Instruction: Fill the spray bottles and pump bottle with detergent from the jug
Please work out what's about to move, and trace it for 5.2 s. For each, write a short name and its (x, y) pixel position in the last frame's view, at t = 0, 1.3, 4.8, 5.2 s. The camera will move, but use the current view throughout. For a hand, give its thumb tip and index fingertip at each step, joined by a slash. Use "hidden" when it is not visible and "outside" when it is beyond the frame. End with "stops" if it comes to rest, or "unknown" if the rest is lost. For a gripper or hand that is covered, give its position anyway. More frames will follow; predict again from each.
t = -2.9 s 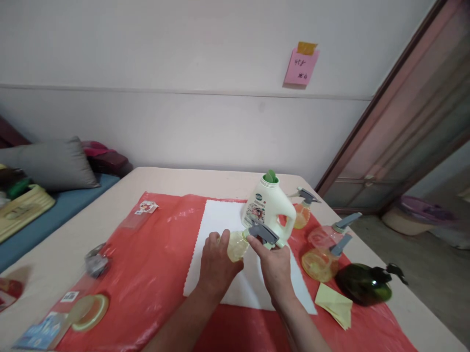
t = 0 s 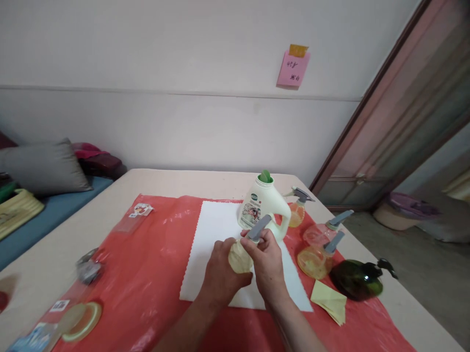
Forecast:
ribbed yellow spray bottle: (240, 257) (248, 294) (284, 257) (284, 257)
gray spray head with green trigger: (258, 228) (266, 236) (304, 237) (304, 237)
left hand: (249, 276)/(241, 248) (254, 313)/(266, 270) (226, 255)/(223, 252) (222, 253)/(227, 262)
right hand: (244, 237)/(250, 235) (264, 250)/(246, 243) (236, 251)/(236, 255) (235, 257)/(233, 260)

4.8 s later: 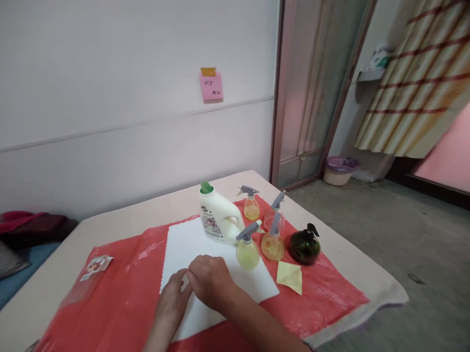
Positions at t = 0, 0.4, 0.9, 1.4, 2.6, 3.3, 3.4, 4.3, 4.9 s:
white detergent jug: (217, 216) (217, 216) (217, 216) (217, 216) (217, 216) (217, 216) (217, 216) (203, 228) (192, 237)
left hand: (190, 278)/(190, 275) (184, 279)/(191, 285) (183, 270)/(186, 282) (186, 270)/(180, 260) (176, 274)/(157, 253) (178, 273)/(160, 255) (177, 272)/(159, 256) (174, 271)/(162, 255) (179, 264)/(164, 248)
right hand: (190, 272)/(192, 275) (198, 276)/(199, 280) (191, 285)/(192, 283) (195, 268)/(190, 259) (207, 262)/(211, 226) (209, 255)/(213, 225) (214, 247)/(219, 221) unknown

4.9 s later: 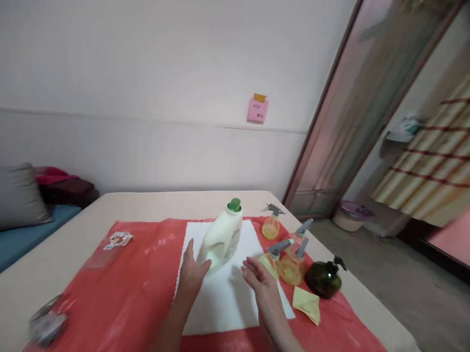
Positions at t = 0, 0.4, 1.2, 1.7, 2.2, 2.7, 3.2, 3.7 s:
white detergent jug: (223, 238) (222, 240) (198, 242) stops
ribbed yellow spray bottle: (269, 267) (269, 267) (241, 263) (245, 286) (251, 293) (244, 278) (224, 269) (193, 251)
gray spray head with green trigger: (280, 247) (280, 247) (263, 233) (259, 243) (271, 236) (273, 235) (308, 233) (276, 238)
left hand: (208, 259)/(192, 240) (209, 257)/(202, 245) (183, 254)/(169, 239) (256, 307)/(243, 265) unknown
right hand: (244, 269)/(246, 259) (276, 258)/(282, 253) (252, 238)/(249, 235) (261, 254)/(251, 250) (275, 244)/(263, 243) (271, 241)/(265, 238) (307, 234)/(297, 230) (268, 240)/(264, 237)

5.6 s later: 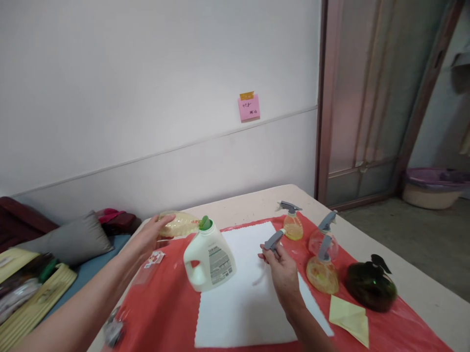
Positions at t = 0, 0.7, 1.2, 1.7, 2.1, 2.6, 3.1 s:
ribbed yellow spray bottle: (178, 226) (181, 214) (189, 209) (186, 258) (223, 290) (230, 293) (227, 294)
gray spray head with green trigger: (274, 240) (274, 239) (274, 239) (273, 239) (277, 238) (283, 237) (250, 254)
left hand: (177, 215)/(172, 217) (186, 203)/(175, 200) (196, 210)/(186, 192) (186, 275)/(184, 257) (226, 314)/(213, 283) (229, 313)/(218, 283) (228, 314)/(217, 282)
right hand: (264, 245)/(264, 243) (265, 245)/(264, 243) (267, 244)/(265, 242) (266, 244)/(264, 242) (269, 242)/(267, 241) (272, 241)/(268, 239) (239, 265)/(235, 263)

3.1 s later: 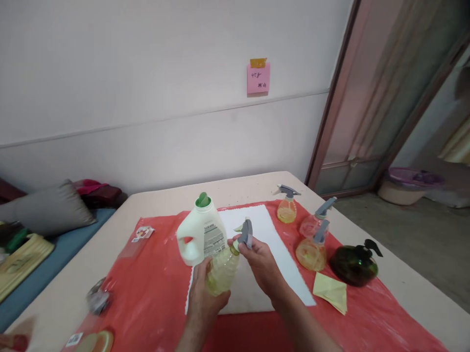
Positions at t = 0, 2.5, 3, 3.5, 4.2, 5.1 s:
ribbed yellow spray bottle: (222, 270) (175, 227) stops
gray spray head with green trigger: (245, 234) (174, 209) stops
round yellow spray bottle: (311, 254) (311, 254) (298, 249) (284, 243) (244, 271) (210, 258)
gray spray head with orange trigger: (321, 232) (321, 232) (325, 230) (304, 222) (269, 224) (328, 216)
left hand: (221, 287)/(211, 258) (178, 230)/(163, 225) (200, 247)/(171, 234) (247, 281)/(235, 255) unknown
right hand: (240, 243)/(234, 242) (243, 241)/(238, 245) (321, 225)/(332, 221) (294, 222)/(294, 224) (261, 236)/(257, 234) (318, 217)/(315, 219)

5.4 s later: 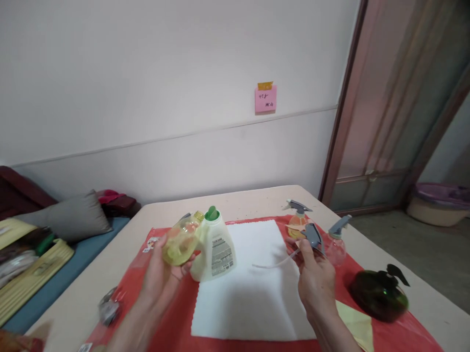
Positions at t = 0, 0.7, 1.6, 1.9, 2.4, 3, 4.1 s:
round yellow spray bottle: (182, 241) (189, 222) (192, 209) (195, 205) (201, 202) (209, 250) (242, 284)
gray spray head with orange trigger: (311, 238) (309, 236) (314, 238) (316, 237) (317, 237) (317, 237) (268, 241)
left hand: (173, 236)/(183, 232) (184, 211)/(188, 214) (197, 199)/(186, 199) (201, 197)/(188, 194) (206, 203)/(195, 188) (195, 244)/(201, 241) (229, 276)/(231, 272)
right hand: (302, 238)/(296, 238) (300, 238)/(292, 239) (302, 237)/(295, 238) (302, 238)/(295, 238) (304, 238)/(295, 239) (306, 237)/(298, 238) (268, 248)/(263, 248)

